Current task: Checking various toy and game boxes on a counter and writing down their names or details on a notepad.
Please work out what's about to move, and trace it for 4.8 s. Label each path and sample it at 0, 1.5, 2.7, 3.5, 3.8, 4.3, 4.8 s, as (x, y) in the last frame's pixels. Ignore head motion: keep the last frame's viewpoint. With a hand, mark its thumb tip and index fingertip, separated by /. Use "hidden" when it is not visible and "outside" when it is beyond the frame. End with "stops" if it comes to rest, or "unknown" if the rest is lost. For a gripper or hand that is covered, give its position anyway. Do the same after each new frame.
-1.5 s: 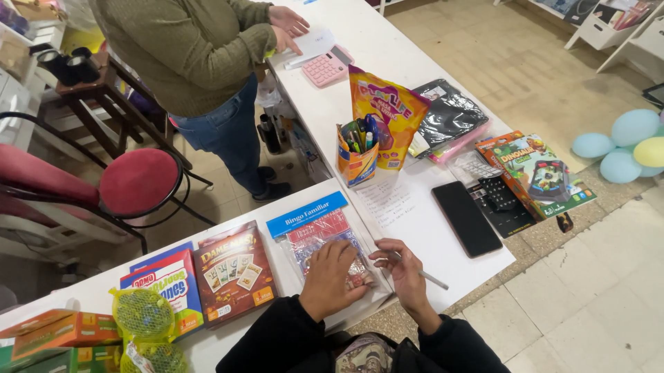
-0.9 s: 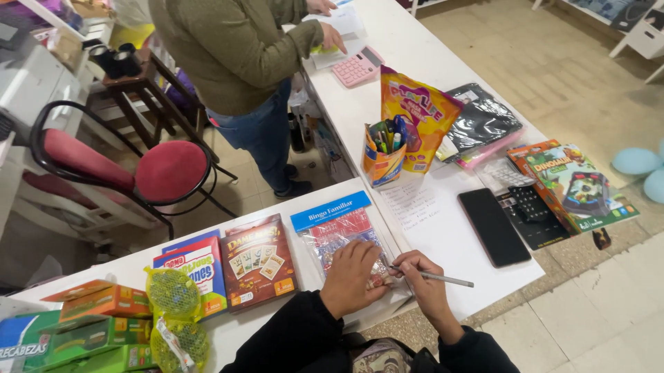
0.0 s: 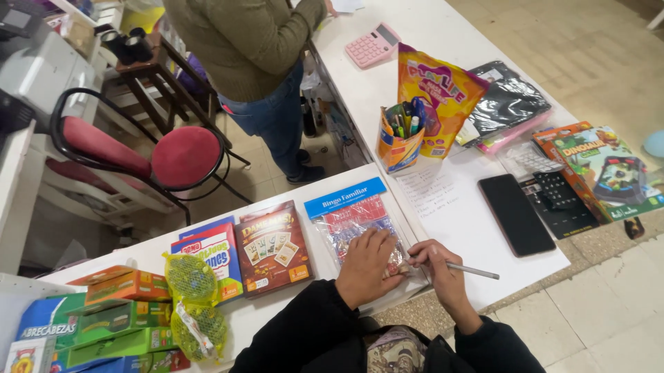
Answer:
gray ballpoint pen: (454, 266) (454, 275) (469, 223) (465, 231) stops
left hand: (402, 276)/(392, 234) (393, 313)/(392, 260) (453, 289)/(443, 250) (442, 299)/(438, 253) stops
right hand: (431, 248)/(415, 264) (427, 252)/(417, 264) (442, 229)/(439, 226) (438, 231)/(437, 234) stops

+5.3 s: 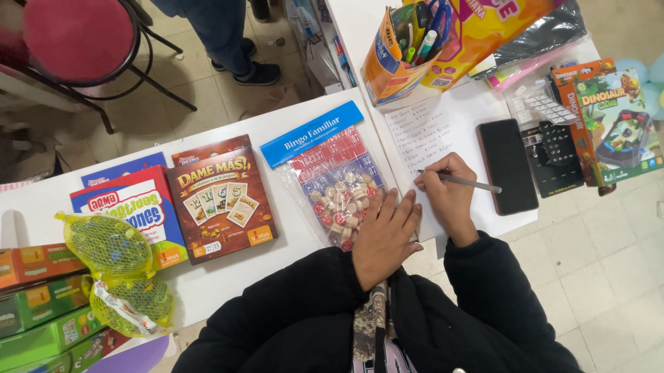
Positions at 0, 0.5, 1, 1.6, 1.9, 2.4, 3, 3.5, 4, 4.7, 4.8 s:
gray ballpoint pen: (460, 180) (459, 181) (465, 178) (468, 178) (477, 179) (479, 180) (492, 164) stops
right hand: (424, 175)/(426, 178) (425, 176)/(426, 178) (429, 172)/(429, 173) (435, 169)/(435, 171) (444, 167)/(444, 168) (446, 166)/(446, 162) (456, 159)/(452, 154) (460, 158)/(455, 151) (474, 149)/(460, 135) (478, 147)/(464, 129) (481, 147)/(472, 126)

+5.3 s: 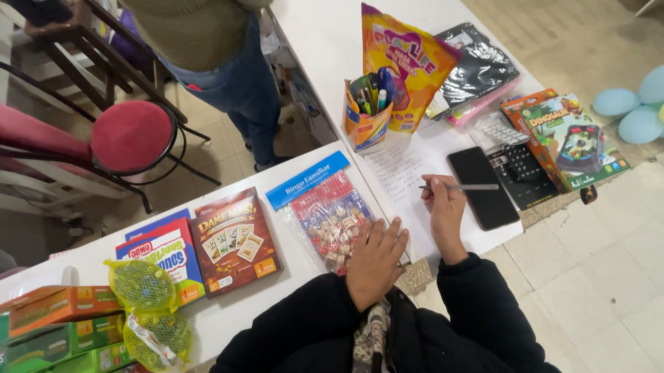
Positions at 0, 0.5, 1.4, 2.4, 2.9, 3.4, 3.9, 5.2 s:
gray ballpoint pen: (459, 188) (452, 187) (452, 188) (417, 237) (447, 280) (445, 271) (402, 254) (448, 198)
Bingo Familiar game bag: (327, 214) (327, 214) (327, 214) (334, 208) (400, 249) (368, 238) (346, 231) (334, 222)
left hand: (404, 272)/(404, 229) (400, 276)/(406, 235) (396, 278)/(405, 237) (350, 276)/(357, 257) (336, 269)/(322, 278) (344, 278)/(346, 248) (330, 251)/(332, 232) (401, 270)/(402, 235)
right hand: (437, 180)/(424, 178) (416, 200)/(418, 199) (425, 193)/(421, 190) (404, 226)/(391, 214) (411, 238)/(385, 230) (399, 245)/(402, 231) (376, 258)/(387, 223) (418, 201)/(419, 201)

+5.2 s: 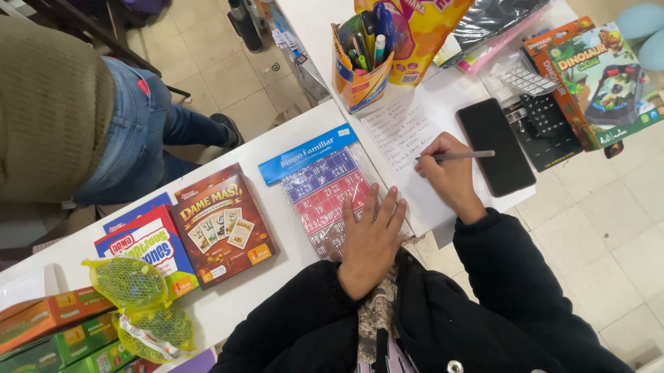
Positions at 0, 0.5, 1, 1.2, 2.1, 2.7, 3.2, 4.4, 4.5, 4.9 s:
gray ballpoint pen: (455, 155) (458, 152) (458, 153) (462, 152) (463, 149) (465, 149) (467, 149) (407, 167) (388, 159) (385, 157)
right hand: (421, 161)/(422, 161) (427, 157)/(425, 158) (427, 156)/(426, 159) (429, 155)/(429, 156) (431, 152)/(429, 153) (433, 149)/(433, 150) (434, 149)/(432, 151) (371, 197)/(368, 189) (372, 187)/(364, 195) (375, 179)/(367, 194)

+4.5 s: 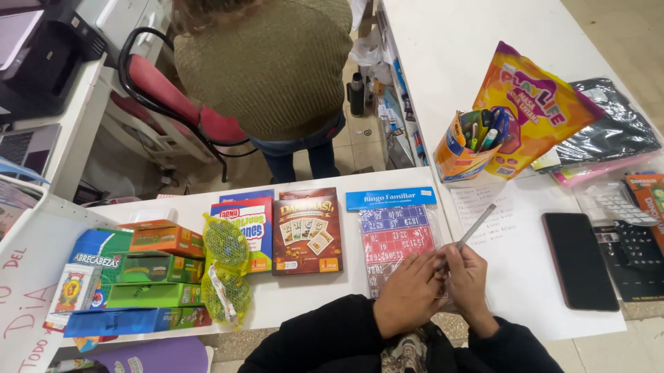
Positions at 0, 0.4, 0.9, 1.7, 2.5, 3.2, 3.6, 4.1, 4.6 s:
gray ballpoint pen: (469, 234) (466, 232) (469, 233) (516, 265) (478, 324) (484, 306) (495, 329) (547, 345) (646, 354)
Bingo Familiar game bag: (396, 242) (396, 242) (396, 242) (396, 248) (405, 247) (426, 264) (417, 260) (454, 261) (586, 261)
left hand: (447, 301)/(437, 284) (448, 303)/(446, 267) (447, 304)/(448, 270) (451, 314)/(442, 269) (413, 302)/(415, 274) (438, 328)/(424, 317) (422, 313)/(412, 304) (458, 314)/(457, 316) (559, 303)/(539, 272)
right hand: (446, 254)/(435, 258) (451, 247)/(438, 259) (454, 250)/(439, 260) (491, 275)/(473, 280) (450, 306)/(444, 277) (461, 296)/(462, 260) (445, 321)/(452, 272) (512, 297)/(492, 293) (604, 319)/(629, 282)

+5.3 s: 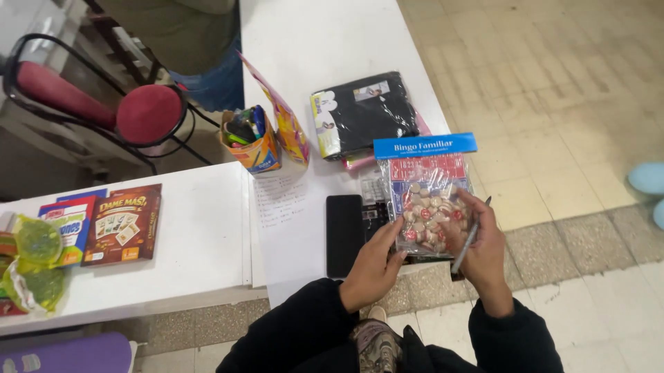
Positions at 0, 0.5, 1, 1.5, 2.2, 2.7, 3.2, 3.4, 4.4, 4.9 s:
gray ballpoint pen: (470, 236) (444, 245) (420, 268) (282, 298) (153, 314) (153, 291) (154, 284) (160, 282) (166, 300) (171, 300)
Bingo Familiar game bag: (426, 198) (427, 200) (423, 184) stops
brown Dame Más card game box: (122, 225) (122, 225) (122, 225) (122, 225) (122, 225) (124, 236) (117, 243) (130, 250) (136, 247) (143, 252)
left hand: (400, 254)/(401, 216) (424, 266)/(421, 230) (390, 280)/(395, 242) (269, 307)/(264, 269) (135, 316)/(122, 285) (147, 282)/(125, 251) (135, 292)/(124, 262) (136, 299)/(136, 272) (125, 293)/(100, 256) (121, 286)/(119, 251)
right hand: (446, 224)/(464, 194) (425, 229)/(424, 211) (400, 248)/(399, 236) (272, 281)/(257, 263) (146, 308)/(129, 286) (140, 289)/(143, 258) (139, 276)/(152, 250) (144, 274)/(162, 247) (155, 278)/(167, 262) (158, 277)/(177, 264)

